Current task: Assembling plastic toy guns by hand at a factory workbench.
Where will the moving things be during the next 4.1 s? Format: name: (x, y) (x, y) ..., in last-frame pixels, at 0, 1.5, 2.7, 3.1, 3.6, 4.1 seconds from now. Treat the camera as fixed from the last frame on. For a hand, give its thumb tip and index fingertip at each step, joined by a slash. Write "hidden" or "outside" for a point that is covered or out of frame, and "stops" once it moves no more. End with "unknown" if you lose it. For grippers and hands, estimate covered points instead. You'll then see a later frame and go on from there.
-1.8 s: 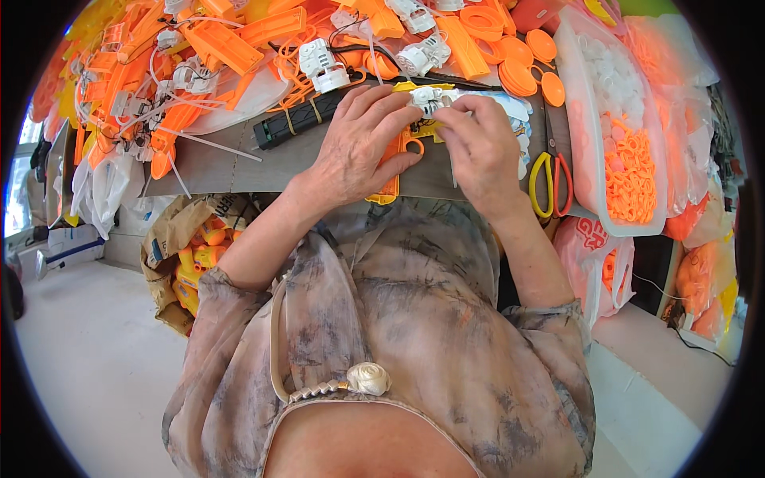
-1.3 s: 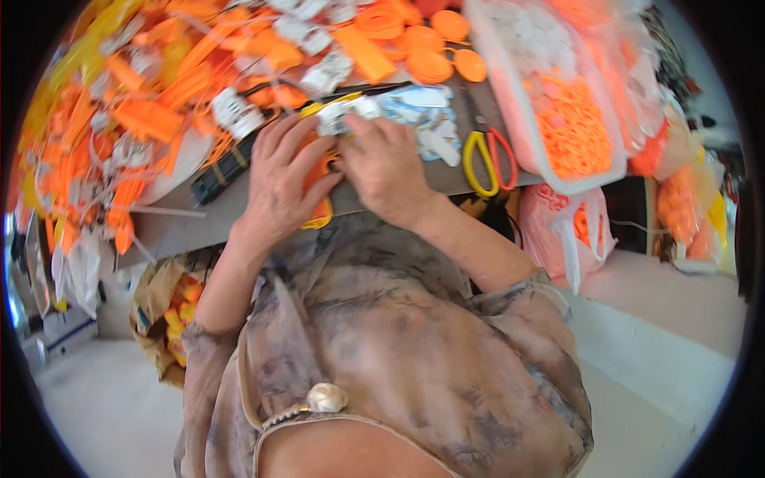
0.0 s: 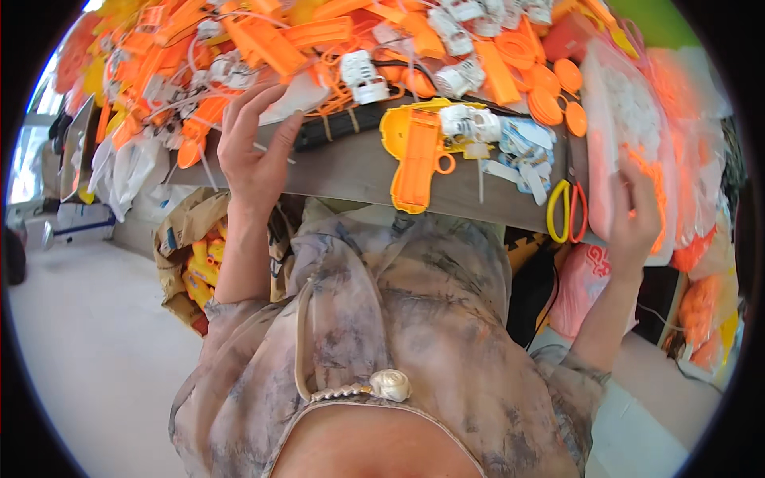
black battery pack with rubber bands: (335, 127) (410, 68) (374, 66) (322, 143) (333, 138) (320, 133)
left hand: (300, 119)/(287, 91) (428, 90)/(415, 66) (360, 83)/(360, 54) (306, 173)/(311, 128) (308, 144)/(321, 117) (303, 151)/(299, 130)
right hand: (612, 186)/(614, 168) (414, 225)/(418, 189) (401, 216)/(405, 190) (397, 214)/(403, 183) (425, 189)/(434, 144) (386, 38)/(396, 22)

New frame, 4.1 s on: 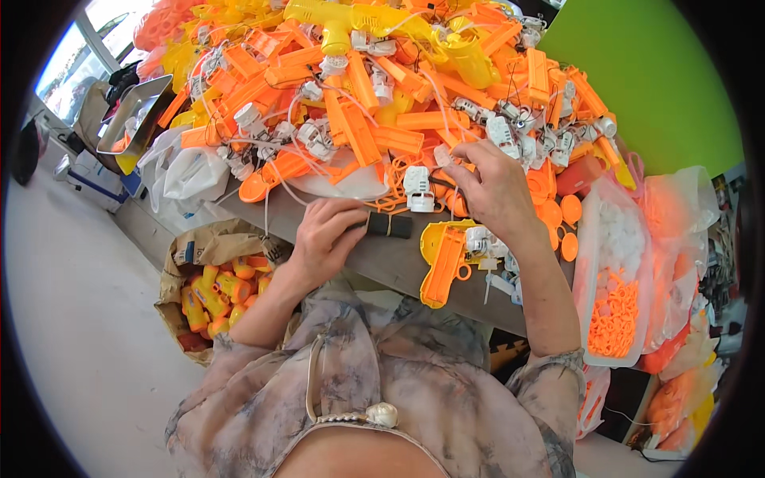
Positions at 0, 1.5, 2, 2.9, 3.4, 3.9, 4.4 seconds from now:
toy gun body with orange grip and white motor: (452, 253) (452, 253) (452, 253) (452, 253) (448, 268) stops
yellow toy gun shell half: hidden outside (424, 158) (452, 244) (464, 240) stops
left hand: (359, 232)/(363, 215) outside (453, 119)/(454, 92) (442, 278)/(447, 219) (452, 262)/(465, 222) stops
right hand: (451, 168)/(459, 155) (480, 64)/(497, 34) (471, 234)/(449, 209) (439, 312)/(437, 286) (499, 306)/(497, 293) (499, 295)/(495, 283) (500, 285)/(499, 272)

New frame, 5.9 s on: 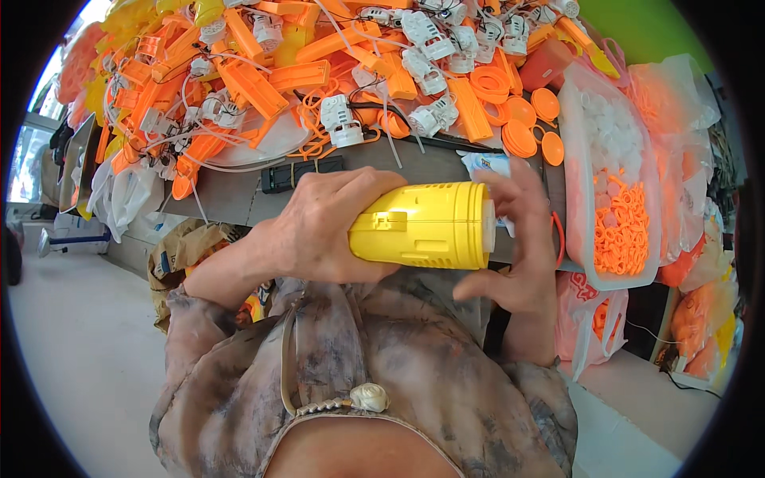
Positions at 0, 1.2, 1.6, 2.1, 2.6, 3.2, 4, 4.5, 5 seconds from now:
toy gun body with orange grip and white motor: (418, 209) (420, 150) (421, 193) (286, 166) (329, 171) (307, 181) (289, 207) (275, 188) (271, 185)
yellow toy gun shell half: (418, 243) (406, 174) (411, 219) (262, 173) (310, 178) (287, 186) (265, 229) (251, 207) (247, 203)
left hand: (391, 254)/(404, 190) (345, 140)/(374, 96) (411, 222)/(443, 136) (251, 205)/(277, 96) (305, 208)/(319, 109) (288, 221)/(316, 121) (267, 259)/(284, 134) (221, 240)/(278, 119) (228, 249)/(275, 125)
right hand: (451, 279)/(497, 168) (417, 206)/(492, 130) (403, 228)/(436, 152) (413, 234)/(433, 126) (404, 164)/(394, 163) (433, 201)/(409, 164) (415, 261)/(393, 187) (364, 305)/(371, 185) (345, 275)/(358, 192)

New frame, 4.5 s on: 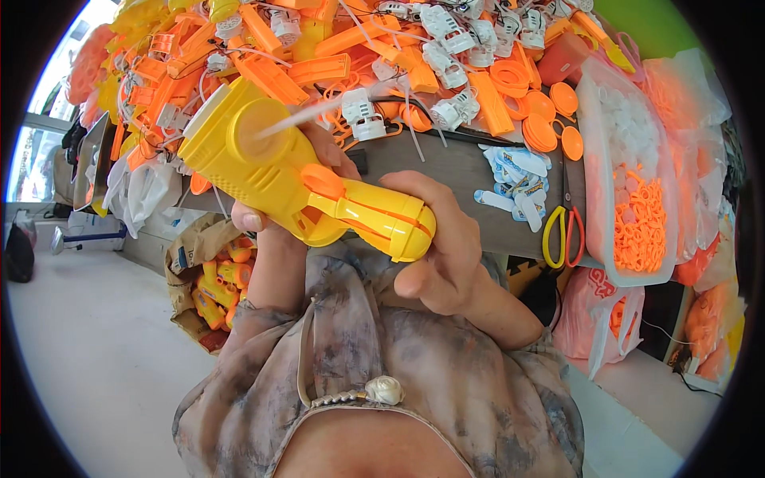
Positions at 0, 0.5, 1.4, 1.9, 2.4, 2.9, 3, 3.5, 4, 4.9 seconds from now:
toy gun body with orange grip and white motor: (299, 179) (293, 176) (286, 159) (287, 179) (299, 181) (319, 174) (319, 171) (302, 226) (306, 221) (323, 219)
yellow toy gun shell half: (275, 197) (271, 194) (264, 170) (267, 196) (284, 206) (316, 204) (318, 201) (290, 263) (299, 260) (325, 258)
left hand: (243, 232)/(300, 110) (250, 241)/(297, 116) (233, 196)/(297, 105) (244, 233)/(297, 125) (275, 244)/(305, 127) (311, 243)/(335, 139) (320, 239)/(335, 141) (301, 252)/(308, 161) (315, 235)/(319, 164) (323, 215)/(327, 154)
right hand: (390, 297)/(396, 176) (370, 267)/(383, 183) (326, 222)/(359, 187) (346, 266)/(379, 209) (371, 265)/(389, 180) (378, 204)/(374, 181) (380, 203)/(380, 177) (388, 269)/(400, 197) (394, 228)/(402, 199) (408, 206)/(400, 177)

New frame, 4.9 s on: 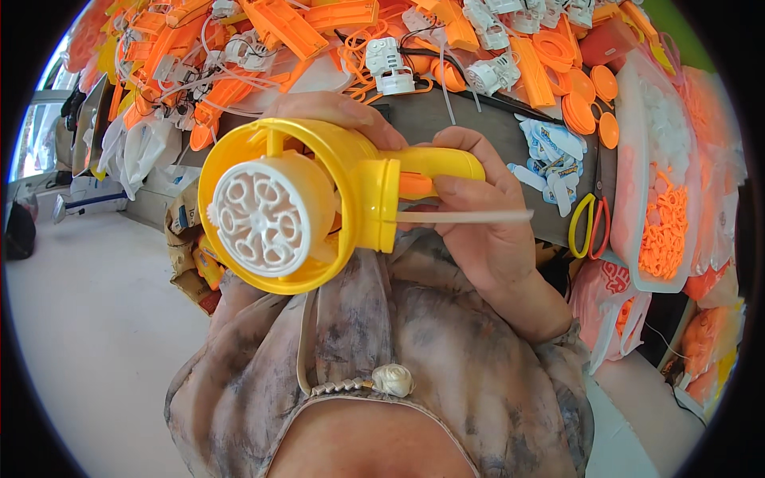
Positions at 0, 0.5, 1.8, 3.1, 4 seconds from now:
toy gun body with orange grip and white motor: (341, 185) (329, 176) (339, 149) (309, 173) (325, 183)
yellow toy gun shell half: (341, 233) (334, 223) (326, 187) (300, 213) (310, 215)
left hand: (344, 182)/(351, 104) (366, 184)/(344, 77) (324, 233)/(351, 95) (331, 255)/(342, 122) (284, 273)/(291, 109)
right hand: (445, 176)/(435, 139) (439, 169)/(434, 131) (442, 192)/(445, 182) (422, 217)/(433, 177) (395, 222)/(435, 173)

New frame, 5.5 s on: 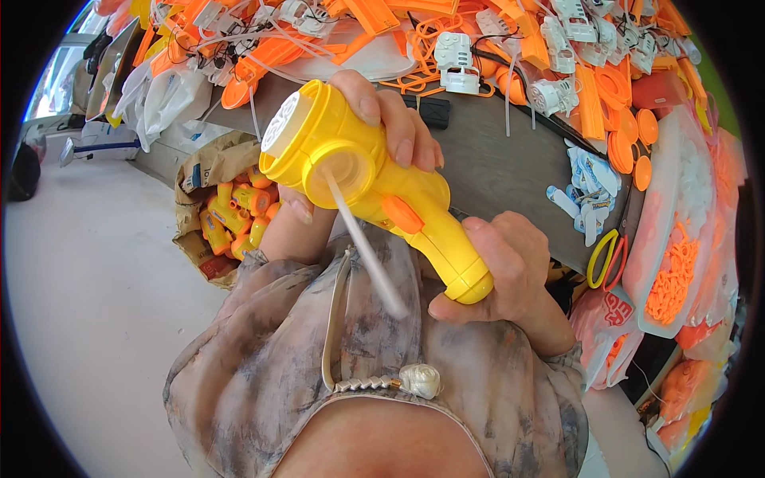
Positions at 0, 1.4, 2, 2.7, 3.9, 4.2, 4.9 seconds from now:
toy gun body with orange grip and white motor: (377, 185) (413, 155) (476, 214) (487, 267) (505, 146) (503, 148) (513, 151)
yellow toy gun shell half: (359, 207) (391, 170) (468, 192) (492, 242) outside outside hidden
left hand: (299, 225)/(361, 108) (362, 194)/(420, 90) (460, 189)/(520, 123) (494, 243)/(529, 209) (209, 25)/(183, 19) outside outside
right hand: (424, 305)/(471, 224) (463, 211)/(480, 182) (509, 229)/(508, 108) (499, 281)/(515, 191) (544, 181)/(580, 129) (539, 184)/(577, 127) (570, 181)/(591, 133)

